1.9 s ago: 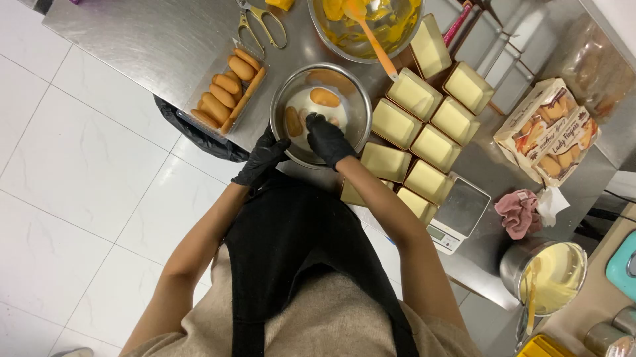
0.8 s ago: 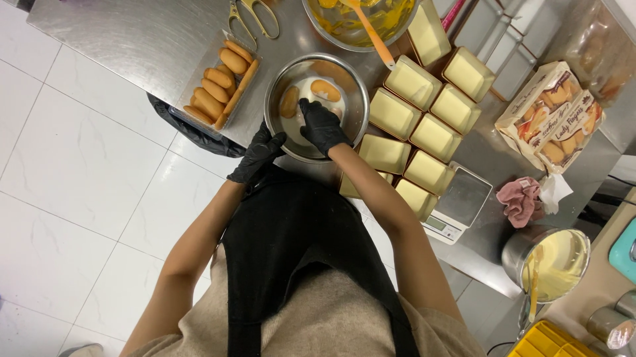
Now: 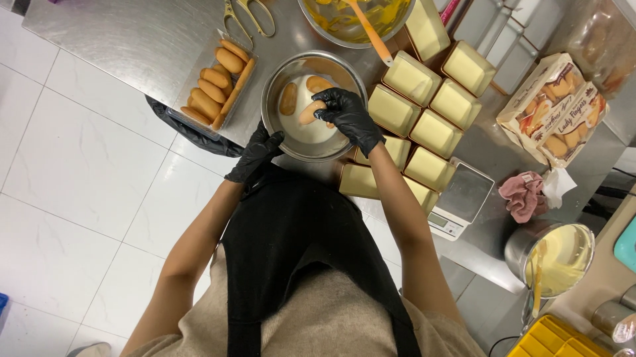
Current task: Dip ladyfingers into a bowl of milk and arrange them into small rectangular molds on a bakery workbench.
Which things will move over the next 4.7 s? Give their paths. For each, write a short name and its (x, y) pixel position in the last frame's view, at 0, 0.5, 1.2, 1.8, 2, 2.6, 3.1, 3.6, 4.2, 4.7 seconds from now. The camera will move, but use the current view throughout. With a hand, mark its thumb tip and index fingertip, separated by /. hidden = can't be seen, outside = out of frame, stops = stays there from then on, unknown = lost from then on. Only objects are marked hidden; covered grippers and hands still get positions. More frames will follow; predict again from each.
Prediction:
ladyfinger biscuit: (312, 111) (336, 101) (339, 109) (343, 116) (344, 118) hidden hidden hidden hidden hidden
ladyfinger biscuit: (319, 84) (319, 84) (319, 84) (319, 84) (319, 84) (311, 86) (318, 105) (325, 123) stops
right hand: (320, 115)/(315, 104) (340, 108)/(338, 93) (346, 110)/(348, 93) (351, 114)/(354, 104) (354, 118)/(355, 104) (317, 101)/(315, 84) (313, 104)/(307, 94) (282, 111)/(283, 97) (301, 104)/(296, 95) (313, 133)/(303, 108)

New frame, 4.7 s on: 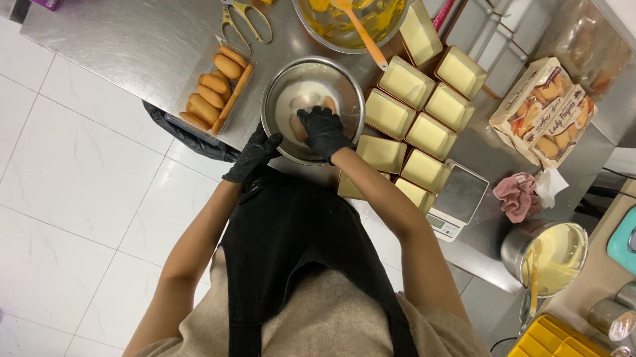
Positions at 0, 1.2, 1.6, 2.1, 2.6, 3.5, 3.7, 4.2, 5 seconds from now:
ladyfinger biscuit: hidden (348, 104) (349, 111) (380, 151) (365, 150) hidden hidden (361, 152) (361, 152)
ladyfinger biscuit: (305, 101) (305, 101) (305, 101) (305, 101) (305, 101) (305, 101) (321, 118) (321, 129) (351, 127)
right hand: (311, 136)/(301, 112) (349, 111)/(347, 94) (347, 117)/(350, 104) (388, 151)/(397, 146) (369, 149)/(369, 144) (347, 132)/(345, 128) (313, 115)/(317, 87) (318, 113)/(317, 100) (344, 111)/(349, 98)

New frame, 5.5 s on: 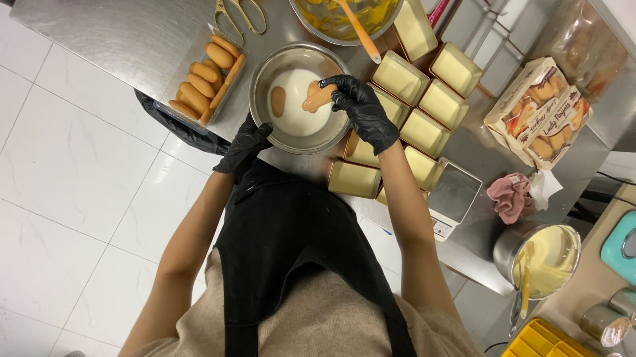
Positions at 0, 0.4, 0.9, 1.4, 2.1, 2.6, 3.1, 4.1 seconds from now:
ladyfinger biscuit: (320, 98) (320, 101) (319, 102) (311, 93) (366, 113) (367, 147) stops
ladyfinger biscuit: (278, 101) (278, 101) (278, 101) (278, 101) (278, 101) (278, 101) (278, 101) (299, 110)
right hand: (333, 98)/(326, 86) (330, 97)/(323, 85) (329, 98)/(321, 83) (309, 96)/(308, 81) (375, 116)/(383, 102) (372, 147)/(375, 139) (370, 143)/(371, 140) (293, 114)/(298, 104)

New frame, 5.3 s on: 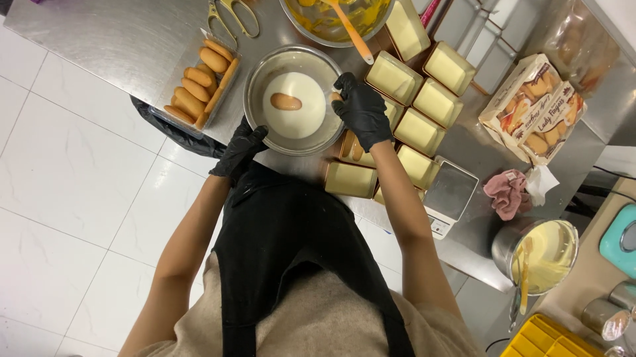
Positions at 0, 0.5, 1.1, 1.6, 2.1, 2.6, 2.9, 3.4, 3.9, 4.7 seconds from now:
ladyfinger biscuit: (336, 96) (334, 103) (377, 154) (372, 148) stops
ladyfinger biscuit: (286, 101) (286, 101) (286, 101) (286, 101) (286, 101) (276, 110) (286, 104) (305, 101) (318, 103) (322, 114)
right hand: (336, 97)/(341, 86) (341, 105)/(349, 95) (381, 153)/(385, 146) (380, 149)/(380, 144) (376, 150)/(373, 142) (286, 119)/(275, 110) (295, 101)/(288, 86) (311, 101)/(308, 91) (324, 97)/(328, 96) (331, 111)/(335, 103)

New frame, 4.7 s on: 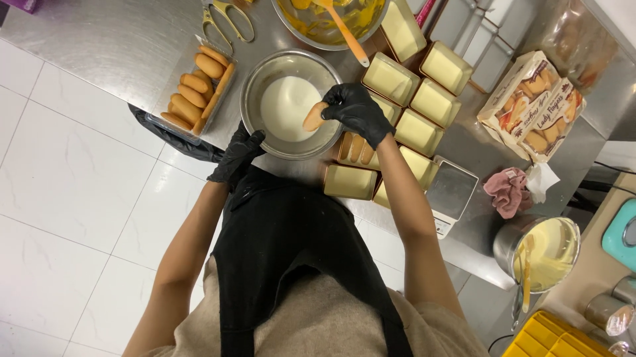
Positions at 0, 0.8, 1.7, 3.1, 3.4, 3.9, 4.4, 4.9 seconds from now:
ladyfinger biscuit: (315, 116) (338, 117) (380, 152) (382, 147) stops
left hand: (262, 133)/(251, 110) (260, 131)/(257, 112) (259, 129)/(257, 111) (261, 129)/(255, 109) (261, 129)/(258, 109) (261, 128)/(256, 109) (221, 138)/(230, 140) (159, 176)/(148, 159)
right hand: (326, 111)/(329, 103) (351, 116)/(350, 107) (388, 151)/(388, 143) (355, 150)/(356, 135) (356, 151)/(355, 138) (349, 148)/(347, 143) (314, 147)/(312, 156) (308, 145)/(308, 151)

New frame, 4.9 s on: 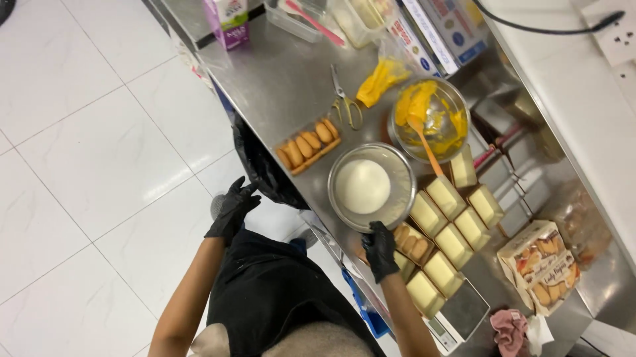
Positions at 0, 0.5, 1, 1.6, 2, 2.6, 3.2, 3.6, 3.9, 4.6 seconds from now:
steel bowl of milk: (372, 187) (221, 124) outside outside outside outside outside outside outside outside
left hand: (257, 195)/(251, 179) (78, 133)/(109, 117) outside outside outside outside outside outside outside outside
right hand: (374, 221)/(372, 226) (248, 159)/(246, 164) outside outside outside outside outside outside outside outside

